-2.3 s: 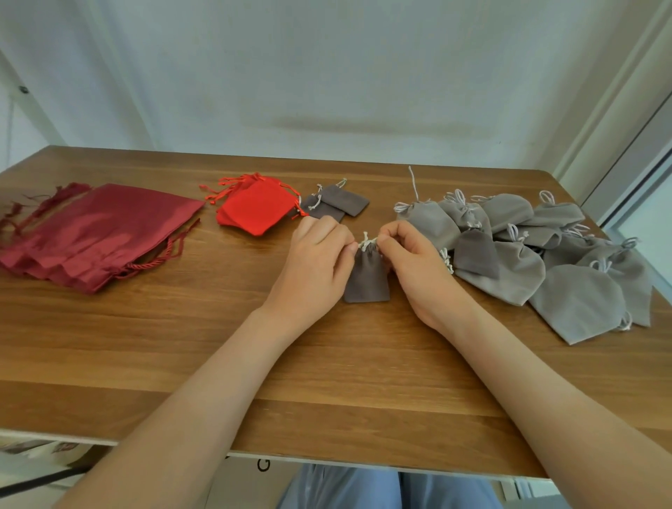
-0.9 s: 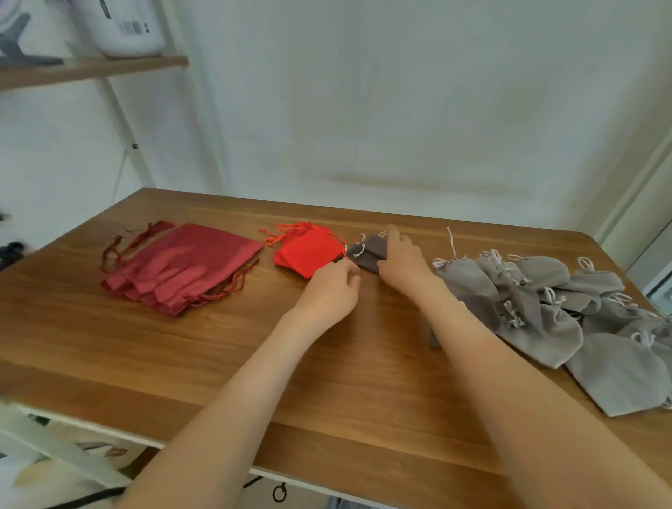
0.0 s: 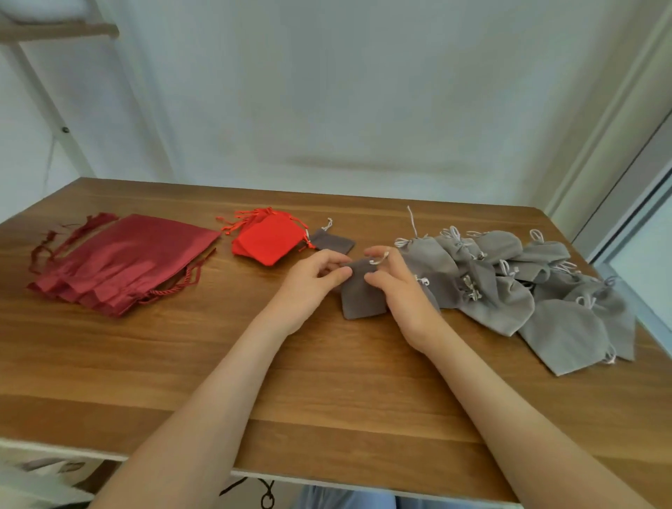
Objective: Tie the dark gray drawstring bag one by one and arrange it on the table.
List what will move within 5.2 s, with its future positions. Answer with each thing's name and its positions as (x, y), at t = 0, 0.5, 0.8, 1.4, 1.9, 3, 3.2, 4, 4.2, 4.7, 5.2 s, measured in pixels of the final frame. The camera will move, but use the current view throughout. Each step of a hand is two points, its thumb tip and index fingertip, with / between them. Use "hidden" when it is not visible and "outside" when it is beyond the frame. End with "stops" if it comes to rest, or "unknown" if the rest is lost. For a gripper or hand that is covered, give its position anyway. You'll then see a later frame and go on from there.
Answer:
small dark gray drawstring bag: (361, 291) (344, 294) (357, 290) (378, 302) (353, 302) (360, 309) (360, 307) (358, 302) (358, 300) (353, 307) (346, 295)
left hand: (349, 269)/(355, 260) (324, 257)/(337, 259) (313, 260)/(321, 268) (351, 256)/(346, 261) (351, 253)/(351, 262) (366, 283)/(368, 274) (367, 275)/(369, 269) (363, 273)/(363, 257) (365, 277)/(360, 261) (358, 271)/(349, 274) (339, 255)/(342, 254)
right hand: (366, 273)/(359, 255) (377, 271)/(367, 271) (397, 269)/(386, 273) (366, 262)/(344, 261) (355, 260)/(354, 266) (368, 268)/(357, 253) (364, 265)/(353, 244) (368, 264)/(360, 260) (368, 260)/(366, 244) (361, 264)/(359, 254) (367, 257)/(360, 242)

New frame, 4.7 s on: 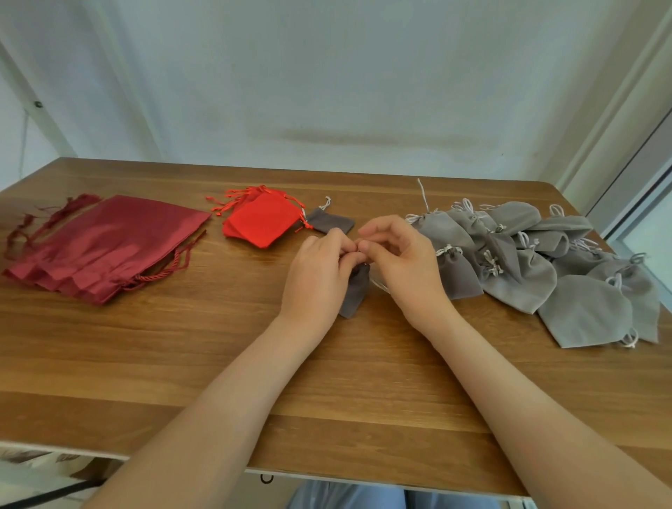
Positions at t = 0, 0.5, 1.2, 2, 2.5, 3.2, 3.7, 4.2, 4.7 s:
small dark gray drawstring bag: (355, 291) (347, 277) (358, 281) (364, 282) (363, 286) (368, 286) (361, 284) (378, 293) (365, 301)
left hand: (359, 251)/(349, 255) (339, 235)/(342, 233) (351, 234)/(360, 231) (345, 238)/(356, 237) (355, 240)/(359, 247) (355, 241)/(362, 246) (354, 236)/(364, 240) (362, 256)/(364, 253) (350, 266)/(352, 253)
right hand: (363, 244)/(360, 233) (369, 236)/(361, 219) (378, 234)/(383, 252) (362, 248)/(350, 236) (360, 246)/(358, 235) (365, 244)/(371, 237) (358, 249)/(349, 254) (366, 247)/(357, 257) (359, 259)/(362, 270)

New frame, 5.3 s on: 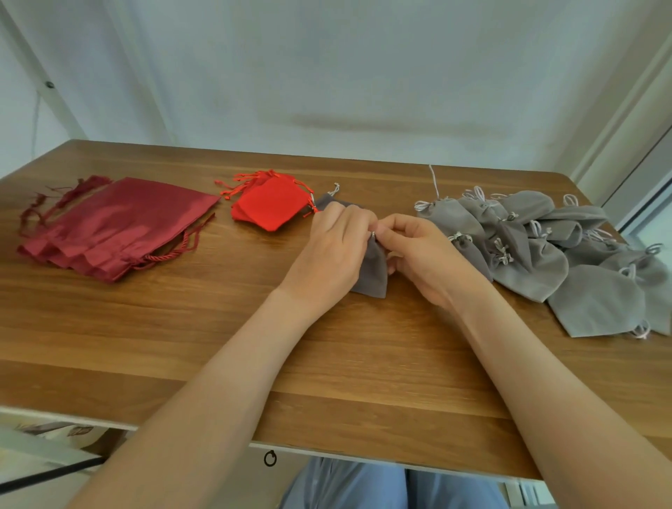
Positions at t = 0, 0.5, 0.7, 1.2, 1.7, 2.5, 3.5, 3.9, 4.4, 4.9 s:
small dark gray drawstring bag: (372, 271) (362, 267) (366, 269) (374, 273) (377, 272) (376, 269) (403, 266) (409, 267) (435, 250) (435, 250)
small dark gray drawstring bag: (333, 204) (333, 204) (333, 204) (333, 204) (333, 204) (333, 204) (343, 211) (357, 257) (349, 281) (363, 252)
left hand: (365, 227)/(374, 227) (362, 223)/(351, 224) (362, 222)/(360, 224) (365, 228)/(358, 237) (371, 238)/(366, 251) (366, 235)/(363, 245) (354, 234)/(351, 213) (350, 249)/(351, 252) (328, 254)/(339, 224) (341, 224)/(341, 230)
right hand: (372, 227)/(367, 238) (373, 229)/(370, 237) (373, 228)/(369, 238) (381, 229)/(370, 237) (386, 232)/(378, 238) (379, 235)/(370, 234) (411, 226)/(392, 206) (410, 253)/(388, 238) (363, 253)/(348, 222) (362, 235)/(365, 245)

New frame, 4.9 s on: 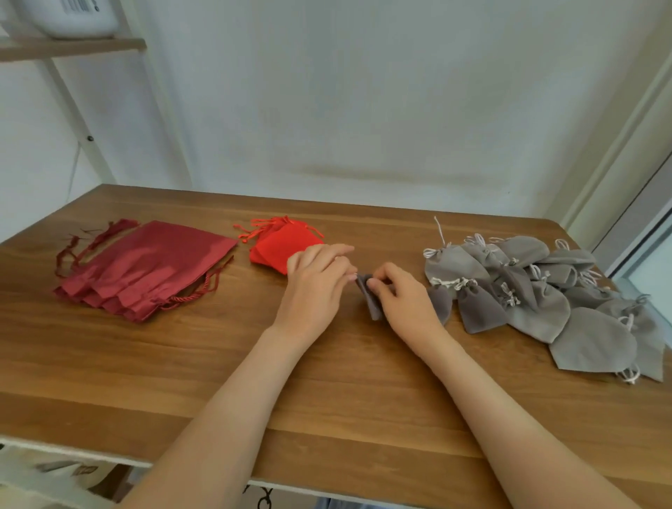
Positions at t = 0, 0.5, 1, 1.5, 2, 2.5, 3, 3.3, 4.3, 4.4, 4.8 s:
small dark gray drawstring bag: (372, 297) (380, 294) (370, 294) (372, 304) (354, 327) (359, 316) (355, 317) (357, 317) (362, 316) (360, 317) (363, 323)
left hand: (351, 271)/(351, 276) (360, 282)/(348, 296) (332, 263)/(328, 284) (356, 269)/(350, 297) (348, 269)/(345, 291) (355, 272)/(359, 284) (358, 288)/(353, 257) (358, 281)/(360, 280) (369, 273)/(365, 289) (368, 276)/(367, 292) (374, 280)/(368, 295)
right hand: (369, 279)/(372, 289) (384, 270)/(376, 259) (400, 274)/(391, 279) (357, 280)/(348, 274) (352, 289)/(350, 296) (369, 272)/(374, 291) (367, 277)/(362, 286) (361, 280)/(359, 286) (366, 270)/(355, 274) (365, 271)/(357, 274) (363, 275)/(361, 278)

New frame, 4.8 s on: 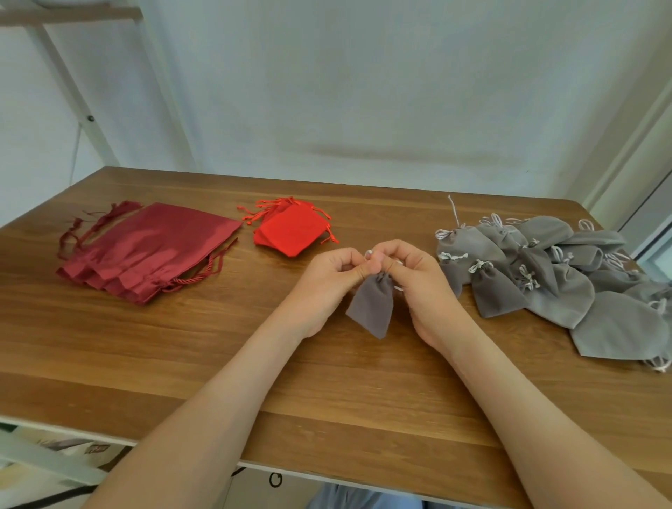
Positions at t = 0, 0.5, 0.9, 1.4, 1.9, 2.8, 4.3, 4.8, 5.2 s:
small dark gray drawstring bag: (372, 305) (351, 279) (356, 278) (381, 289) (360, 286) (367, 300) (354, 300) (379, 301) (367, 304)
left hand: (384, 260)/(378, 276) (350, 236)/(361, 247) (353, 234)/(366, 242) (367, 255)/(377, 264) (352, 246)/(361, 246) (363, 256)/(369, 256) (361, 250)/(371, 250) (371, 260)/(380, 262) (365, 269)/(362, 256)
right hand: (372, 256)/(370, 259) (375, 261)/(373, 276) (380, 262)/(379, 277) (394, 242)/(389, 254) (385, 258)/(369, 256) (374, 256)/(368, 259) (362, 266)/(360, 268) (375, 260)/(368, 269) (373, 266)/(368, 271)

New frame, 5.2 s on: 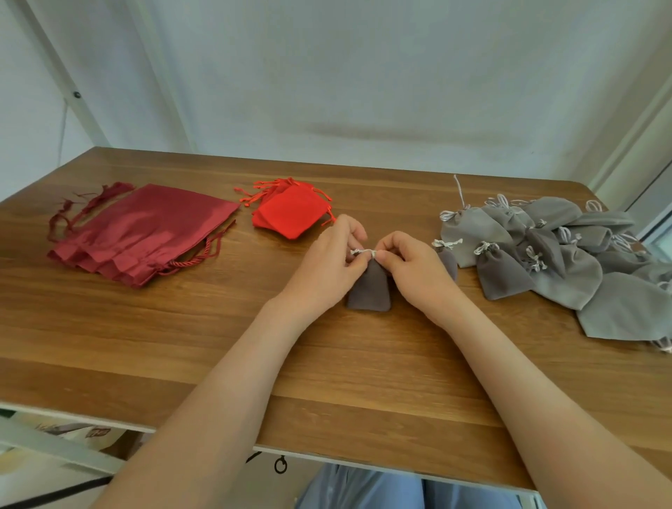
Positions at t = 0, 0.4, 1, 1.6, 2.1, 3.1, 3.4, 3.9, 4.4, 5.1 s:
small dark gray drawstring bag: (370, 287) (367, 282) (387, 286) (367, 282) (369, 286) (377, 279) (373, 277) (370, 280) (389, 276) (368, 274)
left hand: (368, 251)/(365, 238) (365, 248)/(365, 251) (377, 252)/(371, 260) (365, 241)/(365, 231) (368, 241)/(372, 225) (368, 238)/(371, 238) (361, 237)/(365, 237) (363, 235)/(367, 232) (371, 246)/(377, 246) (363, 239)/(357, 213)
right hand: (376, 248)/(371, 253) (377, 246)/(376, 251) (385, 242)/(380, 249) (374, 242)/(358, 243) (371, 245)/(363, 242) (376, 237)/(375, 246) (377, 242)/(362, 245) (367, 244)/(362, 247) (382, 243)/(380, 246) (370, 242)/(366, 245)

